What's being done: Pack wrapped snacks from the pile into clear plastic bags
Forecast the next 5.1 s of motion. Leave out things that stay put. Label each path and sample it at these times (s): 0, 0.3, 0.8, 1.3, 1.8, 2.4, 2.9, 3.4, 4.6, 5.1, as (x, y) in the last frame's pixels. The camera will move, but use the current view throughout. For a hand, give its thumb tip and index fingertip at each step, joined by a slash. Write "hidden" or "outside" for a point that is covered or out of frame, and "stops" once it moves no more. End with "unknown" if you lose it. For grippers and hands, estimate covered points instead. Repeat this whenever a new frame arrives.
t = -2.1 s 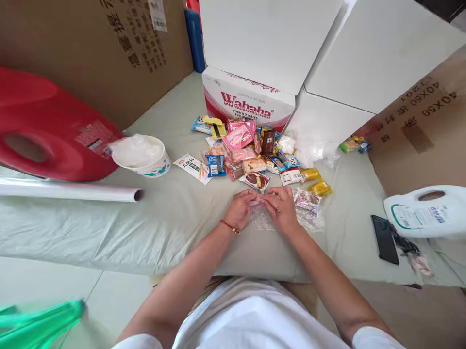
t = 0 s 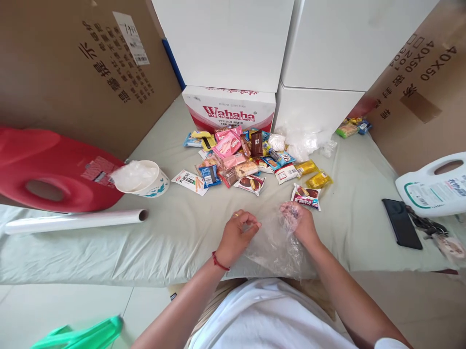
clear plastic wrap sheet: (277, 244) (272, 248) (274, 245) (251, 243) (250, 241) (246, 250) (241, 241) (259, 235) (255, 237) (245, 236)
left hand: (263, 224)/(259, 223) (274, 221)/(269, 224) (273, 219)/(271, 219) (210, 217)/(208, 226) (211, 215)/(203, 212) (208, 219)/(206, 212) (219, 215)/(216, 204) (234, 214)/(232, 200) (226, 209)/(222, 194) (224, 213)/(223, 197)
right hand: (280, 210)/(280, 210) (275, 207)/(275, 208) (277, 206)/(275, 209) (272, 202)/(271, 204) (279, 199)/(279, 192) (221, 212)/(217, 202) (253, 222)/(242, 212) (235, 282)/(224, 267) (282, 184)/(279, 181) (267, 220)/(266, 227)

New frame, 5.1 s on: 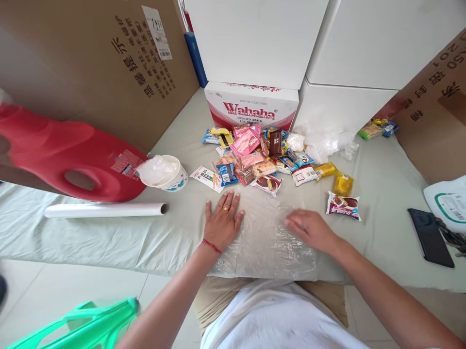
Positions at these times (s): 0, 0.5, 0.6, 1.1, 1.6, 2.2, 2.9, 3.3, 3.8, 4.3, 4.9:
blue snack packet: (226, 174) (224, 175) (224, 175) (262, 228) (255, 226) stops
brown snack packet with black stripe: (275, 142) (275, 142) (275, 142) (275, 142) (275, 142) (273, 141) (289, 148) (260, 218) (265, 216) (257, 225) (257, 231)
right hand: (287, 223)/(285, 230) (222, 168)/(225, 169) (227, 176)/(229, 169) (266, 236)/(261, 220) (276, 178)/(273, 179) (271, 147)/(273, 149) (284, 161)/(280, 156) (262, 219)/(255, 209) (265, 224)/(263, 207) (260, 237)/(256, 215) (262, 239)/(251, 219)

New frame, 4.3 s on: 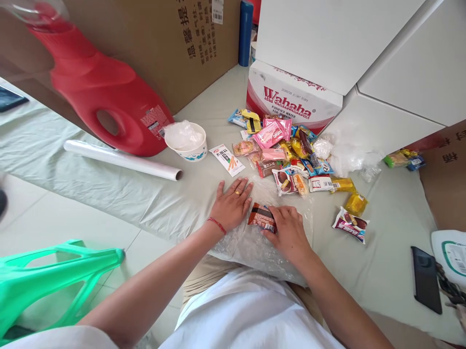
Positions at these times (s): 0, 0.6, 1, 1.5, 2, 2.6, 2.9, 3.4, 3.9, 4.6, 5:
clear plastic wrap sheet: (262, 242) (262, 242) (262, 242) (262, 229) (265, 219) (267, 209) (274, 205) (278, 206) (273, 207) (277, 212) (276, 213)
brown snack packet with black stripe: (262, 217) (262, 223) (264, 217) (264, 218) (264, 218) (264, 218) (274, 222) (275, 219) (273, 221) (273, 222) (273, 218)
white chocolate pie packet: (284, 181) (284, 181) (284, 181) (284, 181) (284, 181) (284, 181) (284, 181) (284, 181) (286, 173) (318, 168) (318, 168)
pale orange cracker packet: (300, 184) (300, 184) (300, 184) (300, 184) (300, 184) (300, 184) (304, 182) (309, 179) hidden hidden (307, 185)
left hand: (250, 198)/(253, 184) (250, 199)/(253, 185) (249, 198)/(253, 184) (239, 195)/(239, 177) (223, 254)/(235, 247) unknown
right hand: (263, 230)/(264, 208) (265, 232)/(259, 210) (265, 227)/(266, 207) (286, 282)/(280, 268) (300, 254)/(294, 255) (306, 204)/(301, 198) (282, 191)/(274, 184) (304, 175)/(297, 174) (282, 174)/(290, 170) (279, 195)/(281, 191) (278, 195)/(273, 196)

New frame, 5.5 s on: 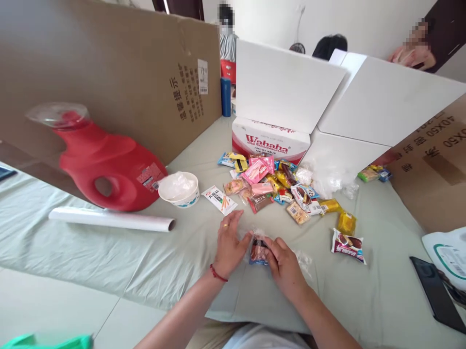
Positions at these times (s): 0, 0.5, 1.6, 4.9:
clear plastic wrap sheet: (266, 252) (258, 246) (281, 248) (384, 178)
brown snack packet with black stripe: (259, 250) (260, 247) (266, 241) hidden
left hand: (249, 228)/(248, 211) (236, 217)/(237, 216) (260, 241)/(265, 235) (225, 254)/(224, 250)
right hand: (269, 247)/(260, 236) (269, 249)/(256, 235) (263, 281)/(249, 275) (367, 221)/(368, 222)

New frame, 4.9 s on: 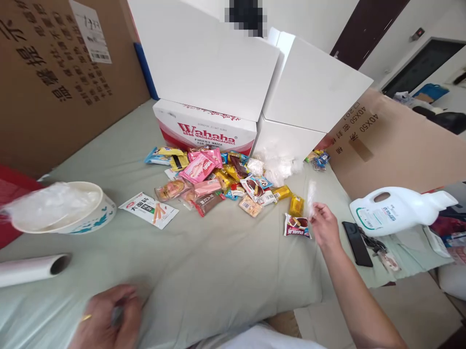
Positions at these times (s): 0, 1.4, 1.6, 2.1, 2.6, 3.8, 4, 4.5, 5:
second clear plastic wrap sheet: (311, 199) (246, 245) (249, 242) (252, 236) (251, 236) (246, 258) (242, 252) (229, 251) (223, 269)
left hand: (153, 289)/(152, 283) (234, 265)/(237, 249) (242, 269)/(242, 249) (252, 256)/(254, 254) (264, 244)/(258, 245) (207, 239)/(203, 245) (197, 238)/(193, 242) (198, 239)/(193, 243) (203, 261)/(198, 257)
right hand: (309, 206)/(310, 206) (269, 239)/(268, 244) (271, 239)/(270, 244) (269, 241)/(268, 245) (265, 252)/(262, 255) (281, 238)/(279, 242) (281, 235)/(281, 239) (248, 269)/(239, 267) (244, 264)/(240, 264)

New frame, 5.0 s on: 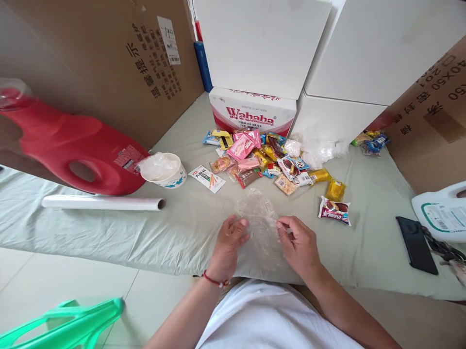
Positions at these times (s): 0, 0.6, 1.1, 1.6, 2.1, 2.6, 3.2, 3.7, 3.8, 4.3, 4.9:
second clear plastic wrap sheet: (260, 228) (267, 239) (263, 239) (259, 243) (266, 236) (261, 224) (257, 235) (263, 237) (264, 234) (256, 237) (258, 235)
left hand: (245, 218)/(240, 217) (233, 214)/(233, 221) (231, 215)/(233, 227) (245, 241)/(253, 238) (241, 222)/(232, 208) (243, 226)/(247, 226) (244, 210)/(245, 198) (235, 215)/(234, 201) (232, 216)/(228, 201) (241, 215)/(244, 197) (240, 217)/(242, 197)
right hand: (278, 226)/(274, 227) (307, 227)/(306, 231) (287, 205)/(284, 208) (281, 201)/(279, 208) (288, 205)/(289, 195) (249, 259)/(243, 240) (295, 247)/(286, 243) (295, 197)/(292, 198) (298, 192)/(295, 192) (276, 225)/(269, 209) (271, 148)/(271, 140)

